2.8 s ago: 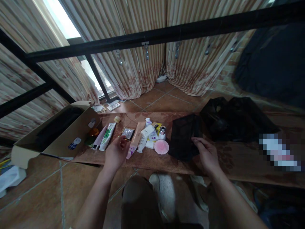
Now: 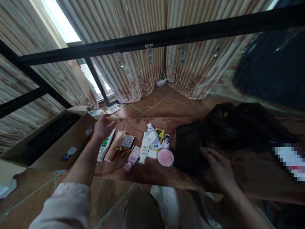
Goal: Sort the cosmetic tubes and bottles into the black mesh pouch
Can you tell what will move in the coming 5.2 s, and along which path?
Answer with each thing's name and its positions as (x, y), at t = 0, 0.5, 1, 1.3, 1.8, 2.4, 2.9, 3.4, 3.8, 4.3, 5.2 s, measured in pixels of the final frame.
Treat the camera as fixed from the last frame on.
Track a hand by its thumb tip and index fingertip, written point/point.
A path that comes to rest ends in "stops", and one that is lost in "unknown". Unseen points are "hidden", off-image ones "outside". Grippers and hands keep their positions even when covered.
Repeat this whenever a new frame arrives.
small yellow jar: (136, 142) (154, 157) (168, 159) (169, 161) stops
pink patterned tube: (132, 159) (132, 159) (132, 159) (132, 159) (131, 155) (135, 153) (128, 159) stops
short white tube: (151, 138) (151, 138) (151, 138) (151, 138) (151, 138) (151, 138) (148, 133) (131, 132) (130, 133) (129, 135) (129, 137)
black mesh pouch: (191, 148) (193, 147) (191, 146) (194, 145) (196, 145) (197, 145) (197, 146) (195, 147) (195, 147) (197, 147) (197, 146)
left hand: (115, 122)/(110, 116) (154, 158)/(154, 150) (163, 159)/(158, 146) (132, 168)/(126, 160) (128, 161)/(124, 155) (138, 155)/(133, 148) (148, 137)/(143, 133) (130, 138)/(126, 132) (138, 139)/(133, 131) (142, 141)/(138, 131) (158, 141)/(153, 136)
right hand: (202, 151)/(198, 151) (204, 151)/(197, 150) (200, 153)/(194, 151) (206, 155)/(201, 149) (207, 155)/(203, 150) (209, 154)/(204, 149) (211, 155)/(205, 150) (209, 155)/(205, 151) (208, 155)/(205, 150) (211, 156)/(207, 151) (211, 156)/(207, 152)

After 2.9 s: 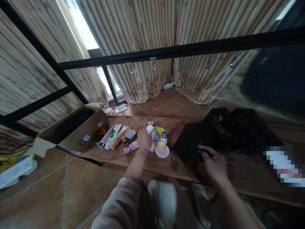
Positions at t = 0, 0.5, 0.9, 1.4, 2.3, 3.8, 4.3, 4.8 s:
short white tube: (149, 129) (135, 128) (134, 128) (132, 130) stops
left hand: (149, 133)/(145, 129) (134, 133)/(130, 127) (140, 134)/(137, 127) (144, 136)/(141, 127) (157, 138)/(154, 133) (150, 136)/(144, 129) (152, 137)/(145, 129) (155, 138)/(158, 133)

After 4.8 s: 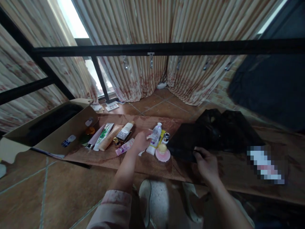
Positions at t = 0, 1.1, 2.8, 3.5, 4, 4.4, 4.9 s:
small yellow jar: (163, 148) (163, 148) (84, 134) (85, 134) (84, 134) (84, 134) (147, 147)
black mesh pouch: (187, 142) (190, 140) hidden (192, 141) (192, 139) (194, 139) (195, 140)
left hand: (149, 139)/(152, 133) (152, 137)/(155, 135) (88, 135)/(82, 134) (94, 139)/(92, 137) (87, 136)/(80, 133) (90, 134)/(78, 134) (148, 150)/(144, 144)
right hand: (194, 151)/(191, 149) (205, 152)/(202, 148) unknown

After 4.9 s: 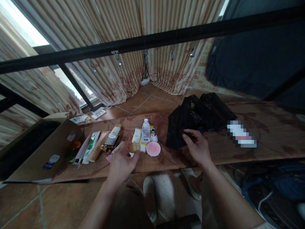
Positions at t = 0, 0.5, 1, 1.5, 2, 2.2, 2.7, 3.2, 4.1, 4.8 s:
small yellow jar: (134, 148) (157, 145) stops
white tube with blue end: (136, 137) (136, 137) (136, 137) (136, 137) (136, 137) (134, 135) (134, 139) (124, 131) (127, 135) (125, 134)
pale lavender bottle with white cap: (146, 131) (146, 131) (146, 131) (144, 130) (136, 128) (142, 137) (138, 141) stops
left hand: (136, 150)/(131, 145) (159, 150)/(155, 140) (140, 138)/(139, 135) (141, 134)/(141, 132) (131, 132)/(134, 133) (137, 135)/(139, 139) (138, 143)/(135, 140) (130, 135)/(129, 133) (134, 129)/(136, 129) (132, 127)/(136, 128)

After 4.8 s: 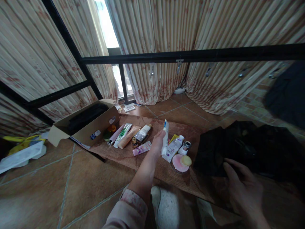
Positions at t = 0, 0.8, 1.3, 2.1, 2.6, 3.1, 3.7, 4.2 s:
white tube with blue end: (165, 136) (169, 136) (177, 147) (173, 144) stops
pale lavender bottle with white cap: (173, 148) (173, 148) (173, 148) (174, 140) (155, 124) (133, 125) (116, 126) (116, 126)
black mesh pouch: (212, 153) (213, 150) (214, 150) (211, 152) (211, 153) (211, 153) (213, 152) (214, 144)
left hand: (166, 131)/(169, 133) (169, 139)/(169, 135) (168, 139)/(170, 138) (167, 143)/(168, 143) (146, 130)/(147, 132) unknown
right hand: (225, 164)/(225, 161) (226, 163)/(223, 160) (226, 163)/(223, 160) (224, 163)/(223, 160) (222, 163)/(220, 160) (222, 163)/(219, 160) (224, 164)/(219, 159) (223, 148)/(219, 145)

